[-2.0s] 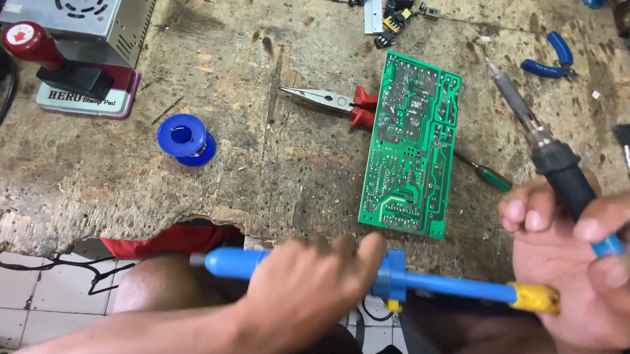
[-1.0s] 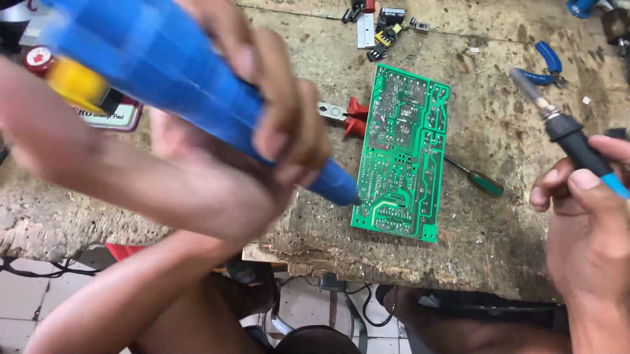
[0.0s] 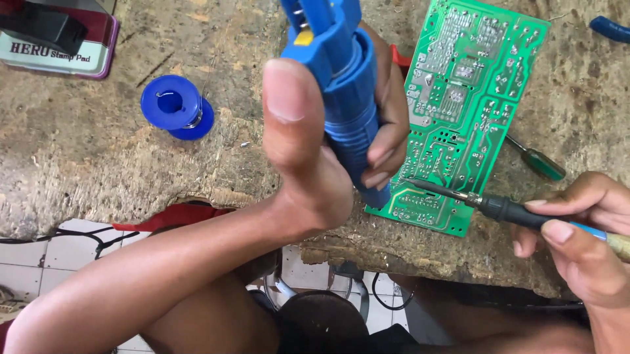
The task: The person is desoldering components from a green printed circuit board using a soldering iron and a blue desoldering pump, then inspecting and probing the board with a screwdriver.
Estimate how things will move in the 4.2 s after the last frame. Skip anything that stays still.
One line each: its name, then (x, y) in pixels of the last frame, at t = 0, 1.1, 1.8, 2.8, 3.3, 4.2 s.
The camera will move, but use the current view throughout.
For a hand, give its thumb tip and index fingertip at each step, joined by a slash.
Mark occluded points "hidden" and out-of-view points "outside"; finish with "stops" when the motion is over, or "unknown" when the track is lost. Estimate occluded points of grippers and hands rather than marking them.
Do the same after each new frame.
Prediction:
blue desoldering pump: (345, 88) (340, 103) (341, 100) (333, 97) (333, 96) (327, 105)
soldering iron: (517, 213) (512, 210) (508, 221) (489, 249) (457, 265) (423, 270)
right hand: (551, 225)/(541, 214) (546, 218)/(536, 209) (542, 241)/(537, 225) (498, 277)/(486, 279) (468, 287)/(463, 275) (414, 308)/(420, 293)

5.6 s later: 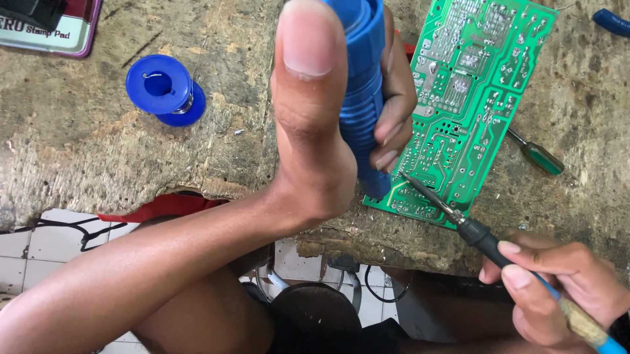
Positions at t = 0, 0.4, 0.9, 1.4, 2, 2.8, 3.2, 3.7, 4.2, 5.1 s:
blue desoldering pump: (359, 69) (338, 56) hidden (411, 59) hidden (430, 179) (448, 304) (441, 301) hidden (406, 55)
soldering iron: (487, 243) (498, 234) (507, 224) (507, 224) (511, 228) outside outside outside outside (525, 222)
right hand: (507, 262)/(491, 280) (526, 254)/(527, 237) (539, 243)/(535, 230) (540, 240)/(536, 233) (541, 242)/(534, 234) outside outside outside outside (565, 242)/(552, 228)

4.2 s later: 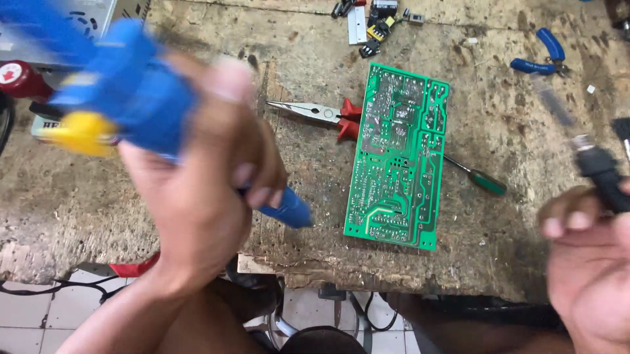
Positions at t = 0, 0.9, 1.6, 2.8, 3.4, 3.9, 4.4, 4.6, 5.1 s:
blue desoldering pump: (157, 108) (284, 137) (279, 137) (284, 139) (256, 129) (285, 130) (302, 126) (310, 126) (293, 138)
soldering iron: (602, 172) (460, 234) (453, 231) (451, 225) (451, 223) (452, 224) (452, 224) (454, 225) (460, 227)
left hand: (249, 88)/(228, 119) (243, 147)/(321, 167) (238, 140)/(311, 157) (243, 139)/(316, 165) (192, 124)/(288, 140) (235, 131)/(315, 140) (258, 133)/(327, 142) (276, 131)/(334, 146) (242, 124)/(303, 127)
right hand: outside/(607, 190) (488, 247)/(482, 237) (480, 243)/(475, 234) (474, 234)/(474, 226) (473, 232)/(477, 224) (474, 232)/(482, 227) (474, 232)/(482, 226) (476, 233)/(482, 227) (484, 235)/(484, 227)

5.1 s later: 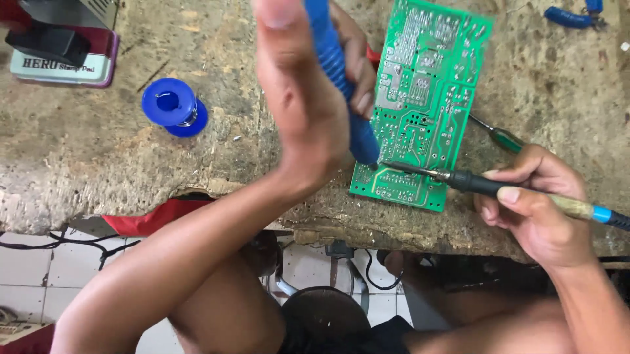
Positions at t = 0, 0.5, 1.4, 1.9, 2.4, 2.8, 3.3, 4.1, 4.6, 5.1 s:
blue desoldering pump: (330, 54) (288, 19) (376, 273) (229, 22) (287, 57) (295, 53) (296, 62) (301, 63) stops
soldering iron: (482, 186) outside (575, 213) (602, 140) (485, 194) (479, 192) (474, 191) (472, 186) stops
left hand: (277, 17)/(336, 49) (347, 71)/(310, 24) (425, 249)/(419, 266) outside/(287, 10) (233, 57)/(319, 70) (247, 41)/(326, 100) (251, 40)/(326, 104) (254, 42)/(327, 104) (266, 43)/(329, 100) (258, 42)/(324, 99)
right hand: (508, 194)/(508, 187) outside (603, 286)/(577, 256) (626, 183)/(615, 170) (514, 203)/(509, 195) (508, 200)/(504, 195) (503, 200)/(499, 190) (499, 192)/(496, 187) stops

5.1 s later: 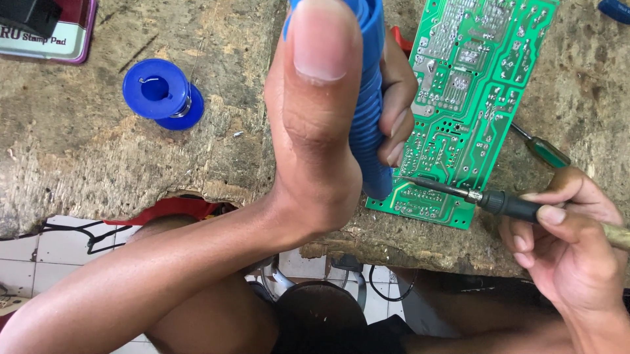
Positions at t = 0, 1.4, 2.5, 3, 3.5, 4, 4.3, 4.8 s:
blue desoldering pump: (368, 74) (368, 82) (359, 84) (362, 86) (365, 90) (367, 83) (350, 74) (351, 57)
right hand: (548, 214)/(546, 210) (542, 226)/(545, 219) (549, 230)/(550, 220) (546, 222)/(551, 217) (545, 209)/(558, 216) (542, 208)/(553, 214) (538, 206)/(550, 212) (536, 201)/(544, 207)

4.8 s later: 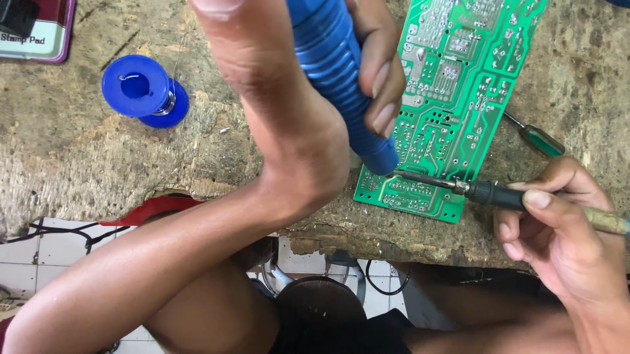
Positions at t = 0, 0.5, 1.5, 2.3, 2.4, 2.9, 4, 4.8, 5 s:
blue desoldering pump: (327, 54) (345, 58) hidden (398, 284) (392, 303) (445, 216) hidden hidden (331, 64)
soldering iron: (502, 197) (502, 197) (616, 189) outside outside hidden (513, 217) (506, 215) (504, 215)
right hand: (530, 196)/(538, 201) (529, 199)/(536, 203) outside outside outside outside (550, 235)/(537, 221) (538, 233)/(527, 217) (537, 232)/(524, 217)

